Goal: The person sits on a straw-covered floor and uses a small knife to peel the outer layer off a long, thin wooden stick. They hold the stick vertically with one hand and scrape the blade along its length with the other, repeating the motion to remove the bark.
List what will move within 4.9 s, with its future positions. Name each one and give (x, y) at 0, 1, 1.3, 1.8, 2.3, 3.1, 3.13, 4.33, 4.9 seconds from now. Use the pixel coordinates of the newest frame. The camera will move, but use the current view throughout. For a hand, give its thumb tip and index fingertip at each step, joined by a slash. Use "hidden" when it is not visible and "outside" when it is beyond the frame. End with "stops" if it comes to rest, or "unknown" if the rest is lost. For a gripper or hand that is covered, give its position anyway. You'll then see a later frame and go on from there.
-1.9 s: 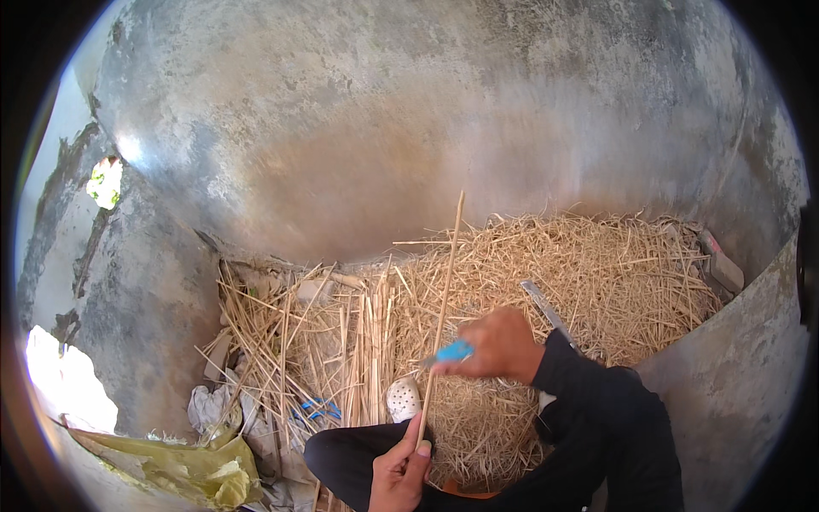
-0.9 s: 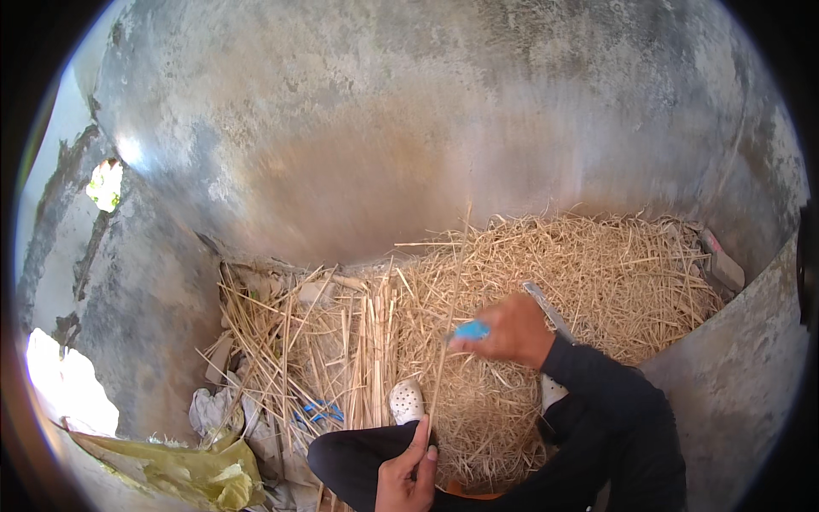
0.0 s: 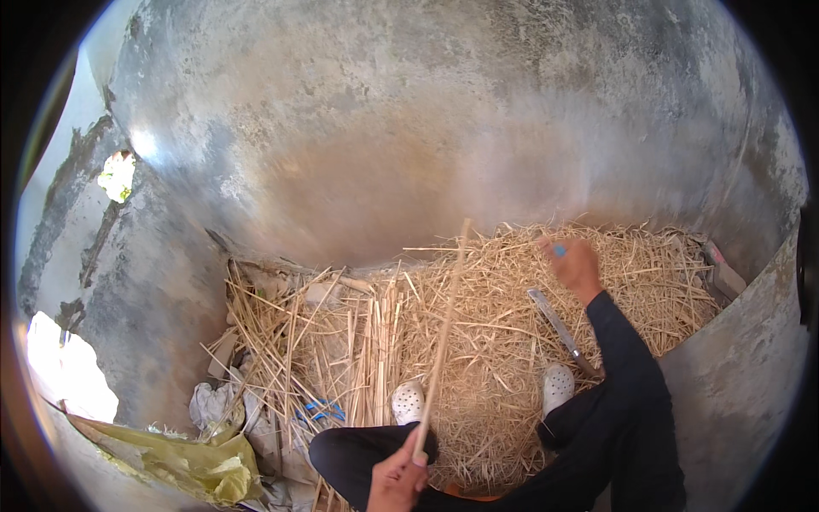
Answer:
long thin wooden stick: (439, 360) (437, 331) (451, 344) (449, 343) (460, 359) (464, 362) (455, 362) (452, 346) (469, 355)
small blue-handled knife: (558, 251) (477, 320) (487, 301) (460, 361) (494, 289) (502, 290) (488, 311) (464, 364) (512, 264)
left hand: (421, 453)/(430, 439) (428, 438)/(419, 405) (443, 440)/(438, 412) (439, 447)/(432, 423) (444, 460)/(439, 435) (444, 463)/(441, 440) (442, 462)/(438, 442) (441, 441)/(443, 418) (450, 452)/(447, 424)
right hand: (536, 245)/(555, 266) (453, 350)/(494, 336) (464, 327)/(505, 318) (453, 358)/(493, 340) (468, 318)/(505, 313) (479, 310)/(514, 310) (469, 328)/(505, 323) (449, 380)/(488, 355) (481, 291)/(517, 292)

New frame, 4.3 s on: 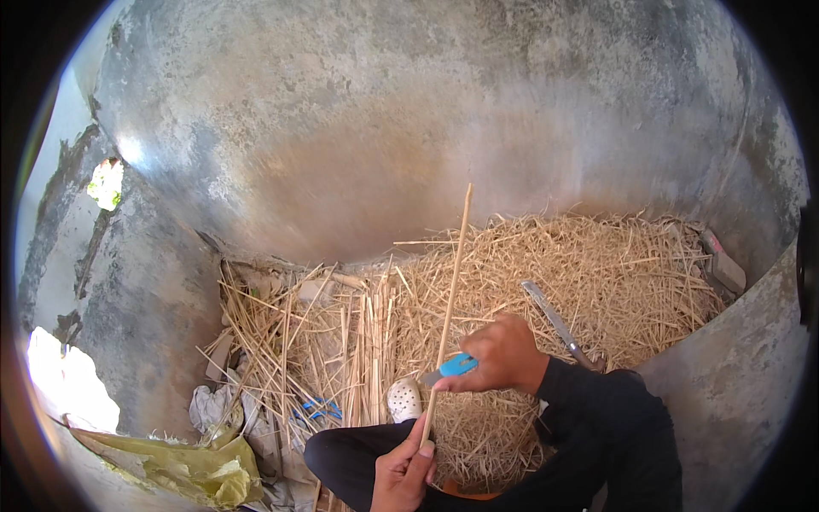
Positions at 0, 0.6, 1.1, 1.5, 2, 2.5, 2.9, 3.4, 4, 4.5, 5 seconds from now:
long thin wooden stick: (443, 348) (460, 358) (442, 359) (449, 361) (450, 367) (449, 364) (442, 368) (466, 375) (449, 348) (443, 360) (444, 363)
small blue-handled knife: (456, 366) (506, 260) (458, 353) (475, 311) (473, 325) (480, 303) (476, 291) (519, 240) (469, 347) (464, 340) (468, 328)
left hand: (433, 447)/(435, 422) (441, 458)/(439, 428) (437, 460)/(431, 429) (441, 465)/(436, 439) (441, 470)/(437, 443) (440, 469)/(436, 447) (435, 469)/(427, 440) (445, 478)/(444, 454) (428, 445)/(432, 413) stops
right hand: (440, 384)/(482, 355) (473, 289)/(512, 288) (445, 360)/(480, 338) (459, 316)/(492, 313) (457, 334)/(489, 325) (462, 316)/(499, 312) (456, 306)/(489, 307) (499, 246)/(534, 248) (454, 372)/(491, 347) (447, 361)/(487, 344) (449, 346)/(487, 331)

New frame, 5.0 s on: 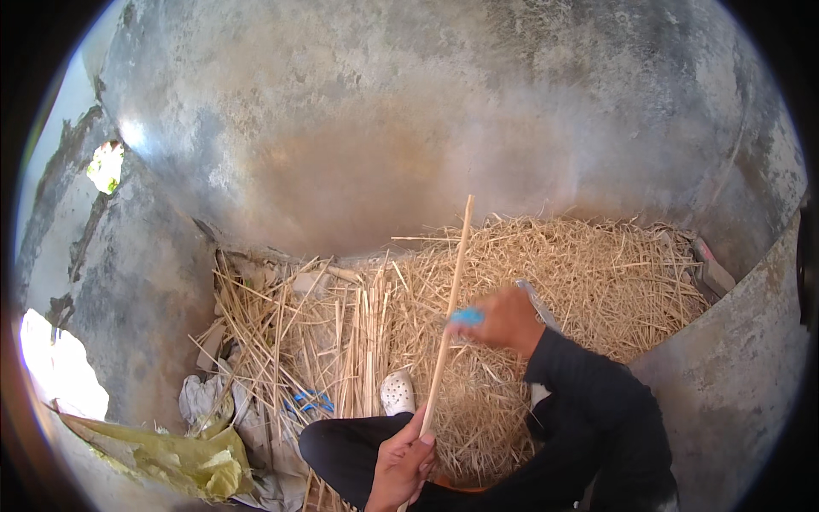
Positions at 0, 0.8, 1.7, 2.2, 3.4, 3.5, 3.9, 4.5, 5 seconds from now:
small blue-handled knife: (466, 317) (462, 316) (467, 304) (474, 298) (462, 338) (472, 304) (451, 353) (460, 334) (472, 301)
left hand: (429, 435)/(427, 404) (438, 439)/(431, 409) (431, 442)/(428, 417) (436, 450)/(430, 426) (419, 429)/(432, 402) (423, 427)/(439, 404) (413, 430)/(429, 408) (417, 435)/(437, 415) (416, 433)/(438, 411)
right hand: (448, 334)/(484, 322) (443, 337)/(482, 324) (448, 318)/(485, 314) (459, 308)/(490, 305) (447, 362)/(480, 337) (450, 337)/(484, 321) (437, 365)/(472, 347) (447, 351)/(480, 335) (452, 317)/(488, 306)

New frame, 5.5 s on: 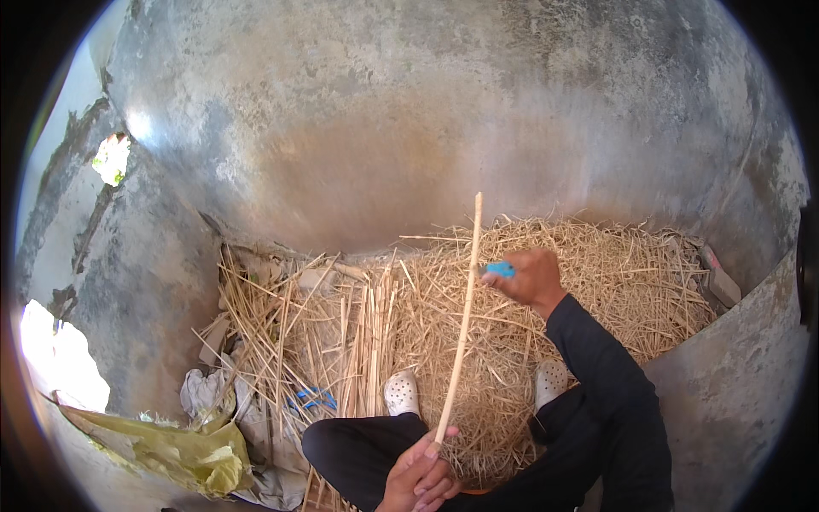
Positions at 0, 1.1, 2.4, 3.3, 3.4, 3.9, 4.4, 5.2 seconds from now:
long thin wooden stick: (462, 348) (465, 350) (448, 348) (493, 367) (443, 360) (448, 348) (444, 354) (446, 356)
small blue-handled knife: (499, 269) (502, 283) (473, 319) (573, 234) (545, 254) (473, 322) (466, 333) (476, 330)
left hand: (432, 450)/(448, 427) (436, 461)/(453, 438) (428, 434)/(441, 414) (445, 481)/(458, 457) (427, 450)/(437, 430) (424, 432)/(442, 413) (422, 449)/(440, 425) (426, 452)/(440, 428)
right hand: (480, 281)/(513, 278) (482, 300)/(514, 297) (453, 346)/(494, 325) (553, 217)/(570, 248) (525, 243)/(544, 269) (453, 344)/(496, 326) (456, 337)/(484, 323) (458, 352)/(494, 335)

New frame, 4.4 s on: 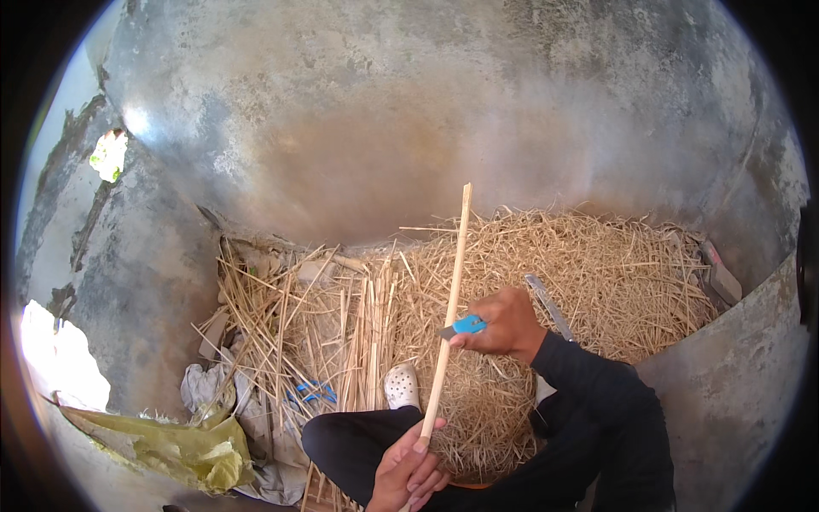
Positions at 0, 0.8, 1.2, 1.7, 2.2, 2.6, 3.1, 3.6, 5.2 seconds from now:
long thin wooden stick: (445, 347) (447, 349) (461, 355) (487, 366) (502, 367) (448, 347) (448, 346) (485, 355) (461, 344)
small blue-handled knife: (467, 325) (478, 323) (501, 273) (537, 234) (591, 230) (475, 318) (470, 331) (531, 237) (555, 243)
left hand: (422, 444)/(441, 419) (426, 447)/(440, 422) (434, 450)/(447, 425) (450, 465)/(464, 441) (439, 482)/(444, 465) (427, 440)/(442, 416) (428, 441)/(442, 417) (454, 467)/(470, 443) (439, 444)/(444, 416)
right hand: (457, 329)/(485, 315) (459, 345)/(495, 328) (474, 300)/(503, 298) (516, 233)/(541, 242) (578, 216)/(589, 241) (458, 330)/(493, 317) (459, 327)/(484, 315) (512, 238)/(537, 251) (529, 241)/(548, 254)

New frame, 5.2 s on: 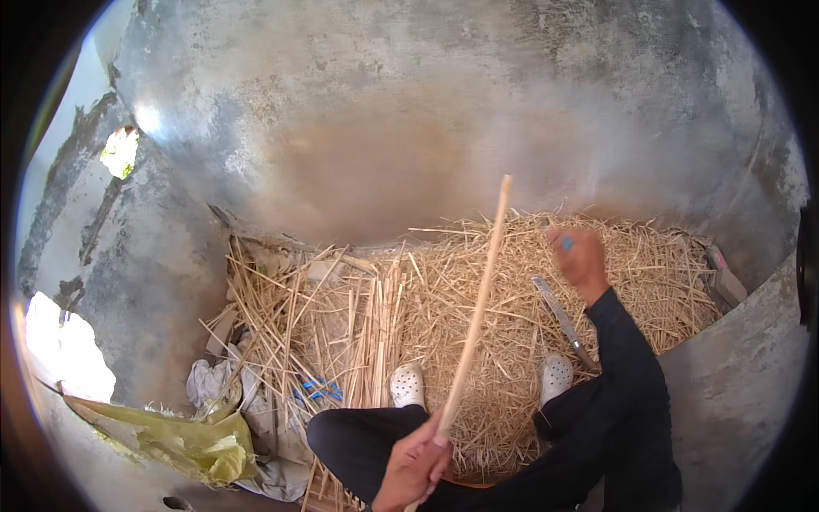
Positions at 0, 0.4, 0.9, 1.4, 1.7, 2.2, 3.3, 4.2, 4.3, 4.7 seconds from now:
long thin wooden stick: (471, 340) (467, 336) (477, 341) (460, 344) (460, 344) (465, 340) (476, 346) (462, 346) (464, 346) (442, 351)
small blue-handled knife: (566, 243) (485, 328) (522, 252) (486, 297) (484, 299) (491, 283) (510, 266) (496, 287) (494, 297) (466, 328)
left hand: (445, 439)/(451, 411) (446, 436)/(453, 408) (451, 441)/(460, 418) (448, 441)/(449, 413) (449, 441)/(446, 411) (453, 442)/(448, 414) (453, 411)/(460, 383) (456, 385)/(460, 361) (460, 388)/(460, 361) (439, 403)/(432, 370)
right hand: (541, 240)/(559, 255) (476, 337)/(500, 314) (499, 270)/(526, 275) (470, 313)/(507, 304) (468, 311)/(499, 304) (478, 294)/(505, 292) (486, 271)/(492, 295) (477, 302)/(516, 299) (476, 309)/(517, 308) (448, 348)/(490, 334)

